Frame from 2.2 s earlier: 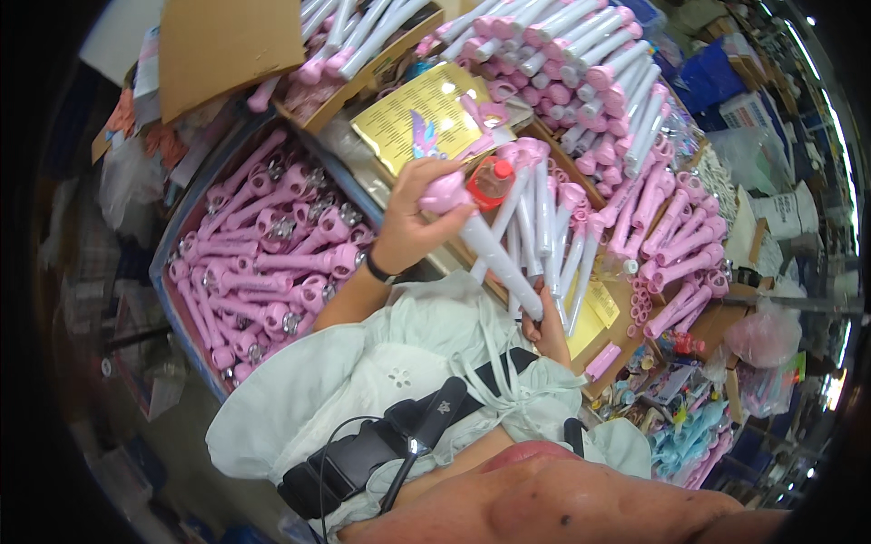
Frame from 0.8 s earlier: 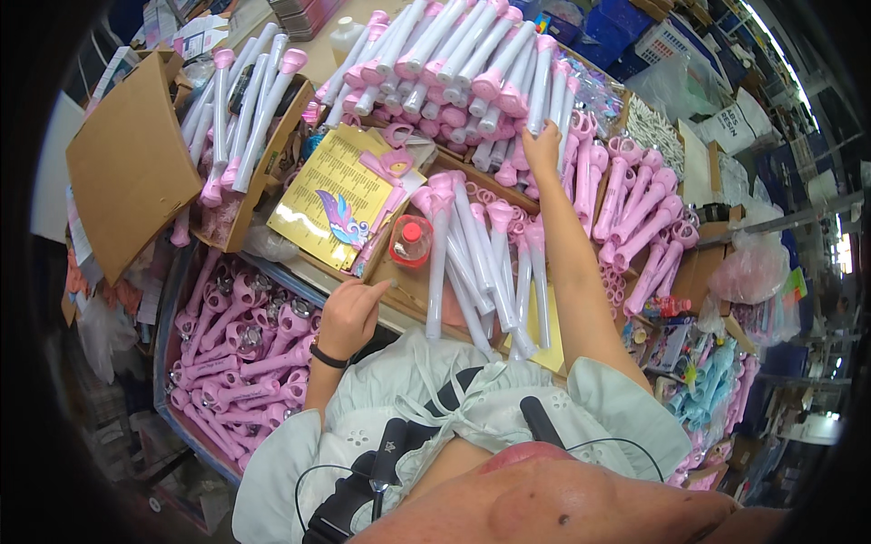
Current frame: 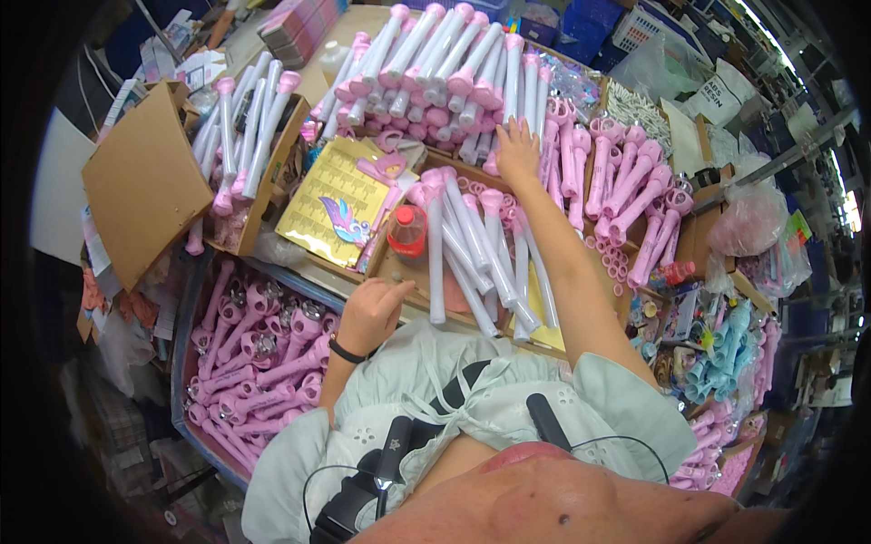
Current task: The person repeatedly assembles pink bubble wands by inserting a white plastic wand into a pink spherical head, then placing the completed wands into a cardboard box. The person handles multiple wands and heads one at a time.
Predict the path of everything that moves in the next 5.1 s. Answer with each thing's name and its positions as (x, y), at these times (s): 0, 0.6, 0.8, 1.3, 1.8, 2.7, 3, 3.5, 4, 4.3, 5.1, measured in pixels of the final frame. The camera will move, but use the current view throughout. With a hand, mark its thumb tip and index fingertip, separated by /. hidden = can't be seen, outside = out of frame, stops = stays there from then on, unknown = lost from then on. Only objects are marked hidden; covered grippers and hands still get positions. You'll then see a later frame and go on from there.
white wand with pink head: (512, 82) (516, 79) (514, 78) (466, 144) (365, 209) (516, 68) (504, 78) stops
white wand with pink head: hidden hidden hidden hidden hidden (462, 214) (462, 214) (469, 217) (418, 235) (388, 269) (395, 272)
left hand: (397, 299)/(410, 283) (385, 316)/(393, 301) (393, 311)/(401, 296) (380, 256)/(372, 226) (405, 240)/(407, 224) (391, 267)/(394, 261) (400, 267)/(403, 259) (419, 294)/(421, 280) (376, 260)/(378, 225) (358, 267)/(353, 223) (331, 264)/(336, 233)
right hand: (499, 151)/(500, 128) (512, 128)/(508, 122) (510, 127)/(504, 119) (520, 232)/(511, 216) (434, 285)/(438, 235) (511, 103)/(522, 91) (488, 215)/(498, 198) (482, 257)/(498, 233) (513, 308)/(508, 278) (526, 296)/(494, 293) (522, 282)/(487, 274)

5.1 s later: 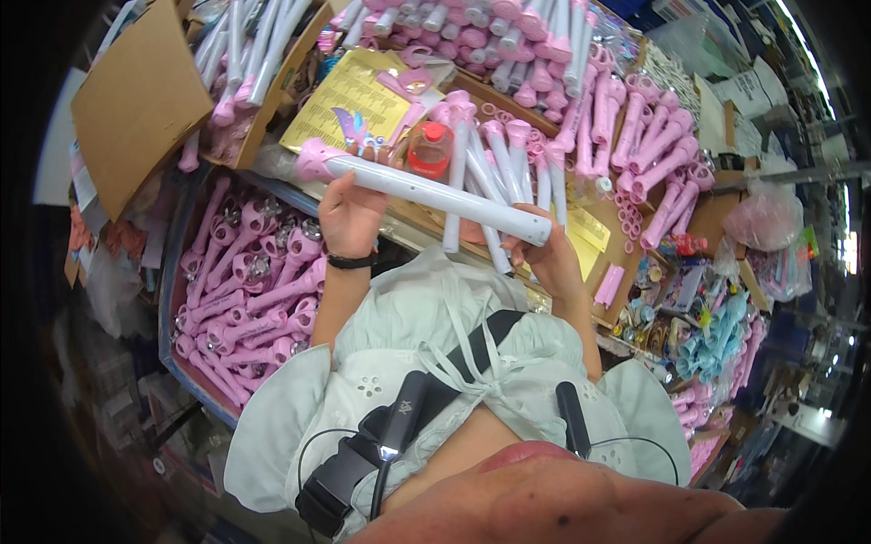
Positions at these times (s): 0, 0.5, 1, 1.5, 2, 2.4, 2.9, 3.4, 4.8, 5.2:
white wand with pink head: (425, 192) (405, 203) (446, 215) (451, 217) (459, 219) (469, 196) (538, 105) outside outside outside
white wand with pink head: hidden hidden hidden hidden (562, 188) (562, 188) (562, 188) (562, 188) (550, 204) (561, 183)
left hand: (348, 178)/(356, 143) (385, 202)/(387, 165) (430, 233)/(378, 139) (423, 221)/(405, 178) (352, 154)/(373, 166) (354, 146)/(380, 163) (457, 183)/(467, 167) (417, 190)/(423, 184) (441, 235)/(445, 221) (441, 242)/(445, 225)
right hand: (559, 221)/(519, 206) (539, 216)/(516, 233) (511, 216)/(496, 247) (534, 212)/(518, 226) (545, 267)/(556, 247) (558, 228)/(563, 205) (500, 149)/(509, 134) (546, 18)/(565, 10) (551, 183)/(558, 181) (545, 178)/(561, 161)

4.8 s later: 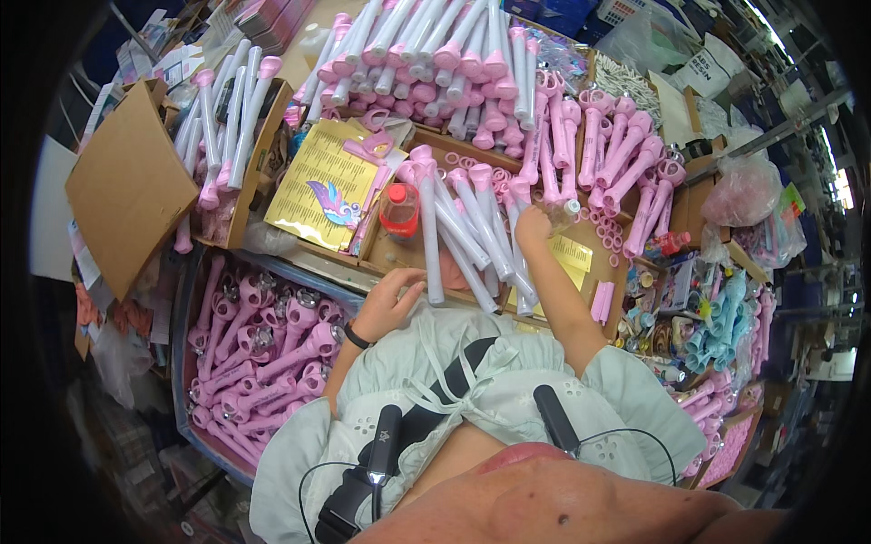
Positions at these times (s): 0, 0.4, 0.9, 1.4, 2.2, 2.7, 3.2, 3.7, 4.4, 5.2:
white wand with pink head: (521, 238) (516, 218) (386, 281) (378, 283) (412, 254) (387, 277) (401, 285) (396, 281) (498, 30) (480, 26)
left hand: (420, 288)/(422, 274) (420, 294)/(422, 278) (394, 279)/(379, 225) (361, 309)/(347, 248) (322, 273)/(321, 229) (374, 273)/(355, 223) (337, 252)/(347, 249) (309, 246)/(330, 265) (338, 251)/(350, 245) (348, 253)/(359, 249)
right hand: (524, 217)/(531, 213) (513, 214)/(524, 195) (468, 254)/(458, 226) (536, 236)/(543, 205) (513, 258)/(523, 225) (488, 261)/(486, 292) (539, 264)/(531, 273) (512, 266)/(503, 272) (500, 56)/(500, 75) (484, 202)/(494, 191)

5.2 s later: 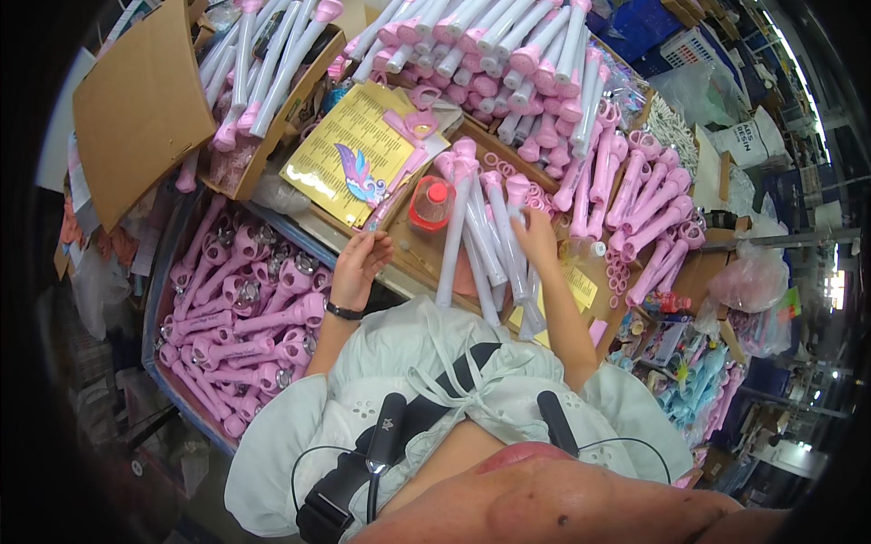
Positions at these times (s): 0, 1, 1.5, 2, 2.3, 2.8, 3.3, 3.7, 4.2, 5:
white wand with pink head: (519, 234) (417, 288) (410, 283) (409, 285) (411, 288) (434, 297) (429, 290) (501, 123) (557, 15) (572, 41)
left hand: (367, 237)/(379, 235) (412, 261)/(418, 232) (351, 245)/(363, 225) (385, 285)/(369, 238) (379, 276)/(346, 226) (341, 227)/(360, 225) (334, 220)/(358, 231) (360, 193)/(384, 181) (347, 213)/(361, 208) (375, 221)/(387, 218)
right hand: (514, 216)/(526, 207) (492, 307)/(503, 283) (516, 289)/(535, 259) (514, 261)/(499, 273) (517, 269)/(506, 294) (555, 297)/(550, 303) (532, 295)/(521, 316) (557, 217)/(515, 228) (542, 27)/(542, 50) (492, 256)/(509, 238)

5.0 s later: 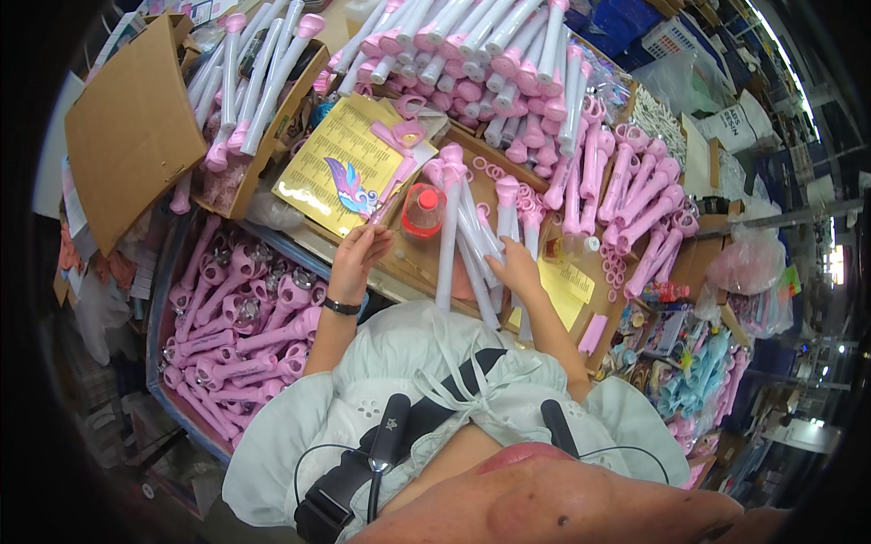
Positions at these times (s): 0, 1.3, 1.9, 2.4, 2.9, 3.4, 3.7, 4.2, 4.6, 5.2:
white wand with pink head: (486, 242) (406, 299) (427, 296) (415, 286) (425, 296) (448, 300) (464, 312) (448, 243) (497, 147) (530, 47)
left hand: (368, 231)/(380, 228) (401, 273)/(399, 233) (364, 282)/(360, 237) (370, 284)/(363, 238) (420, 293)/(401, 236) (355, 251)/(369, 254) (377, 255)/(389, 264) (429, 263)/(435, 234) (440, 241)/(446, 210) (383, 244)/(392, 234)
right hand: (487, 258)/(503, 239) (512, 303)/(524, 280) (516, 282)/(548, 255) (525, 265)/(517, 254) (478, 285)/(467, 309) (556, 283)/(541, 286) (568, 317)/(570, 292) (493, 258)/(509, 222) (470, 234)/(473, 200) (526, 68)/(518, 82)

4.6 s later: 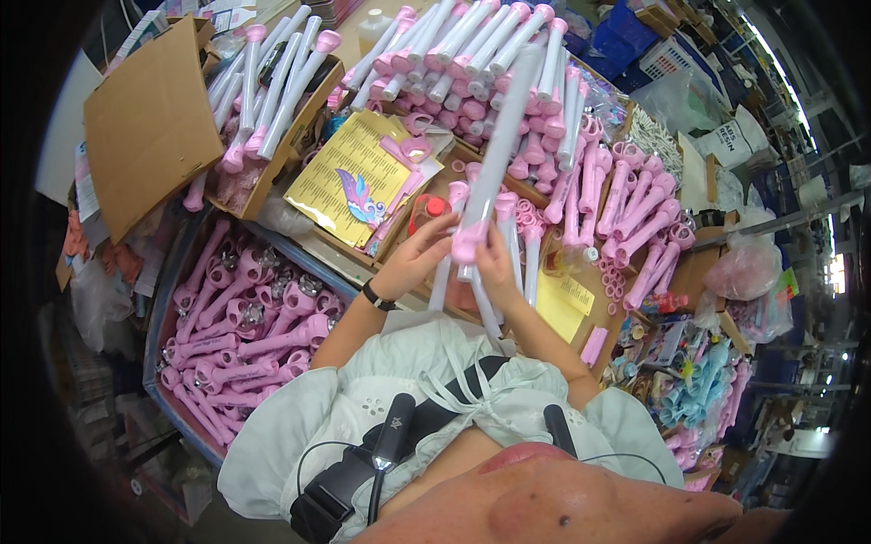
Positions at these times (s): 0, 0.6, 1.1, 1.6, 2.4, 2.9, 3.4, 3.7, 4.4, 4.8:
white wand with pink head: (501, 152) (531, 67) stops
white wand with pink head: (506, 280) (506, 280) (506, 280) (506, 280) (512, 248) (439, 265) (435, 262) (429, 263) (409, 267) (412, 261)
left hand: (446, 244)/(452, 216) (391, 249)/(400, 241) (402, 252)/(409, 245) (409, 256)/(416, 250) (435, 274)/(440, 260) (440, 270)/(451, 253) (376, 254)/(393, 236) (366, 253)/(380, 232) (372, 257)/(369, 225) (328, 235)/(306, 197)
right hand: (474, 239)/(477, 209) (527, 87)/(520, 102) (533, 86)/(544, 93) (530, 128)/(544, 121) (513, 292)/(529, 270) (493, 298)/(498, 270) (522, 294)/(539, 262) (515, 297)/(535, 263) (501, 282)/(485, 280) (519, 272)/(498, 272)

